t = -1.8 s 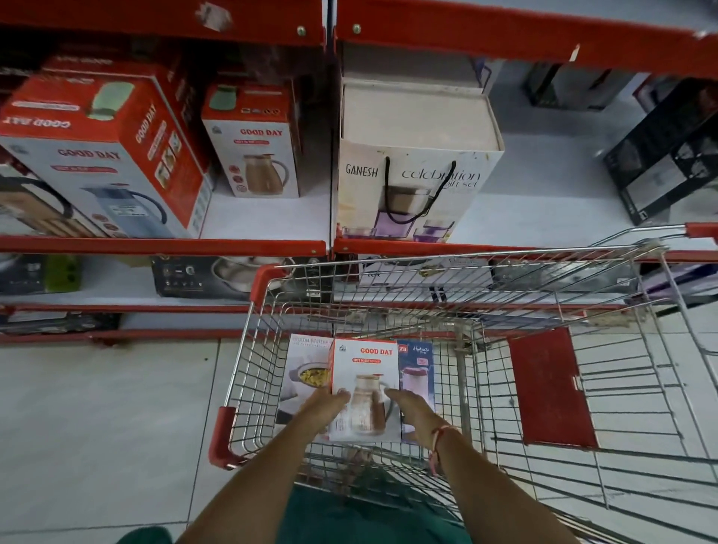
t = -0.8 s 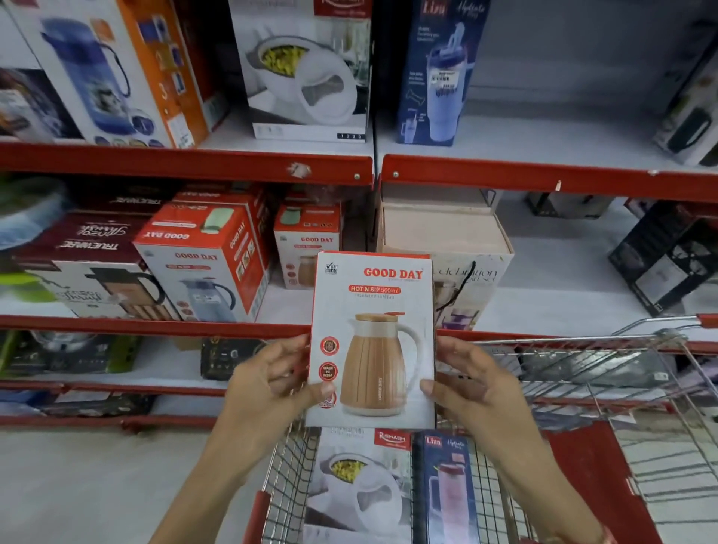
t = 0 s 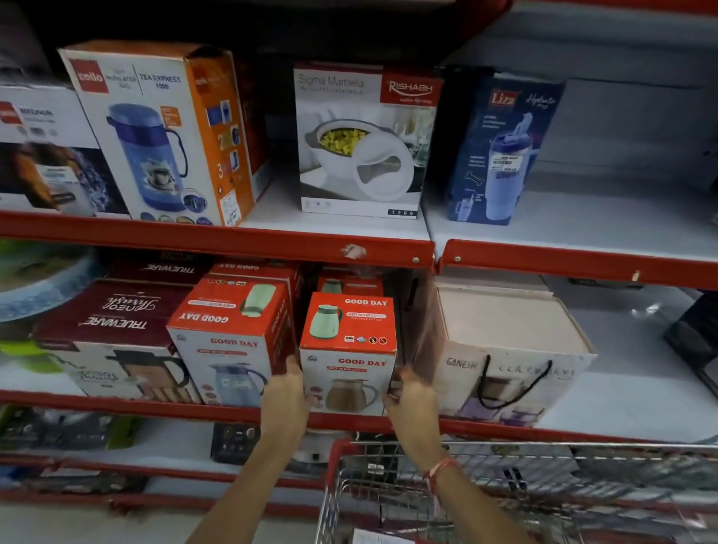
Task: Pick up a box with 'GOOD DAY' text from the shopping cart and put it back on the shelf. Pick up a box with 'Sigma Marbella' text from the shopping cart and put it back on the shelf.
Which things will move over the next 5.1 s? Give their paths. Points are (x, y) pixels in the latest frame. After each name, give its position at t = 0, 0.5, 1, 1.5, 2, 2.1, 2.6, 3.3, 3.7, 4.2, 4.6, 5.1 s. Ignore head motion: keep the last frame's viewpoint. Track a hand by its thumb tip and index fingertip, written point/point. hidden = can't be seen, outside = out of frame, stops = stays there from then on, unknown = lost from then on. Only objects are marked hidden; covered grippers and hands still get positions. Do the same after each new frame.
Sigma Marbella casserole box: (381, 537) (381, 537) (381, 537) outside outside outside outside outside (516, 466) (390, 131) (365, 141) (366, 144)
left hand: (309, 389)/(296, 366) (312, 398)/(302, 381) (319, 422)/(309, 420) outside outside outside outside outside (365, 446)/(357, 379) (315, 193)/(302, 126) (316, 183)/(290, 142) (311, 190)/(274, 149)
right hand: (380, 393)/(389, 375) (374, 402)/(383, 383) (393, 433)/(394, 411) outside outside outside outside outside/(582, 529) (547, 444)/(560, 369) (455, 201)/(491, 144) (421, 187)/(453, 142) (426, 208)/(452, 155)

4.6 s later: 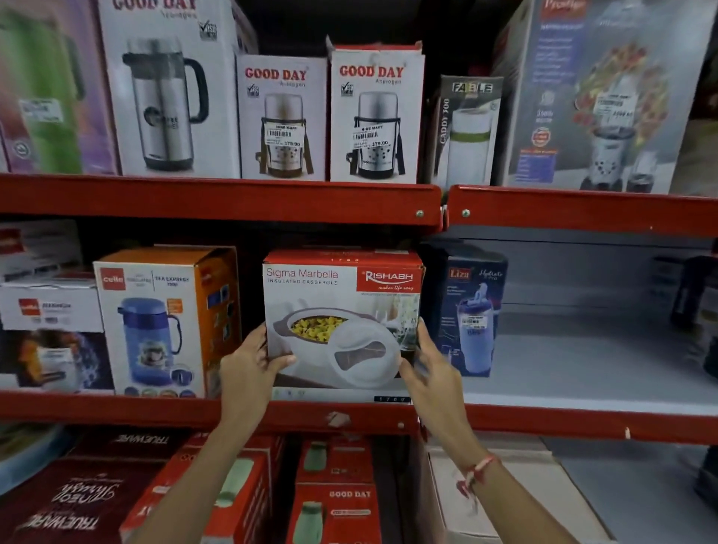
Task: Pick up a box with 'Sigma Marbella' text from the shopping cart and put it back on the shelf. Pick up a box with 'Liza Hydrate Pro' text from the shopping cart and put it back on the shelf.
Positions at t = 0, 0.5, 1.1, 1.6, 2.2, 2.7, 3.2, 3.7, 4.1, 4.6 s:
blue Liza Hydrate Pro tumbler box: outside outside outside outside outside outside outside (543, 379) (513, 323) (497, 334)
left hand: (298, 358)/(278, 320) (294, 365)/(262, 329) outside outside outside outside outside (505, 437)/(479, 371) (489, 368)/(461, 319) (488, 375)/(453, 335)
right hand: (395, 359)/(419, 317) (402, 379)/(420, 330) outside outside outside outside outside (569, 419)/(576, 360) (532, 353)/(543, 313) (516, 362)/(525, 327)

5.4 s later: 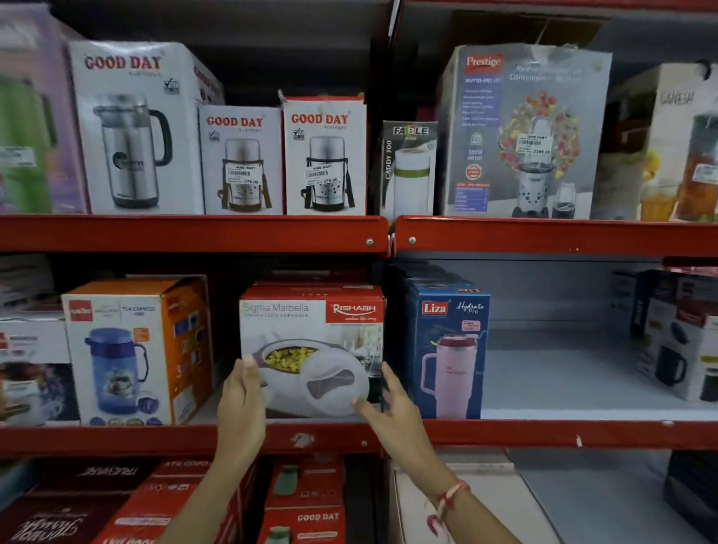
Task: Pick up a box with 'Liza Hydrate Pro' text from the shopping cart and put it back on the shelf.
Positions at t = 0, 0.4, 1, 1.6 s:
left hand: (251, 361)/(256, 359) (242, 361)/(243, 356) (349, 371)/(356, 357) (423, 381)/(427, 391)
right hand: (351, 400)/(382, 358) (348, 410)/(382, 358) (437, 377)/(447, 351) (462, 412)/(482, 377)

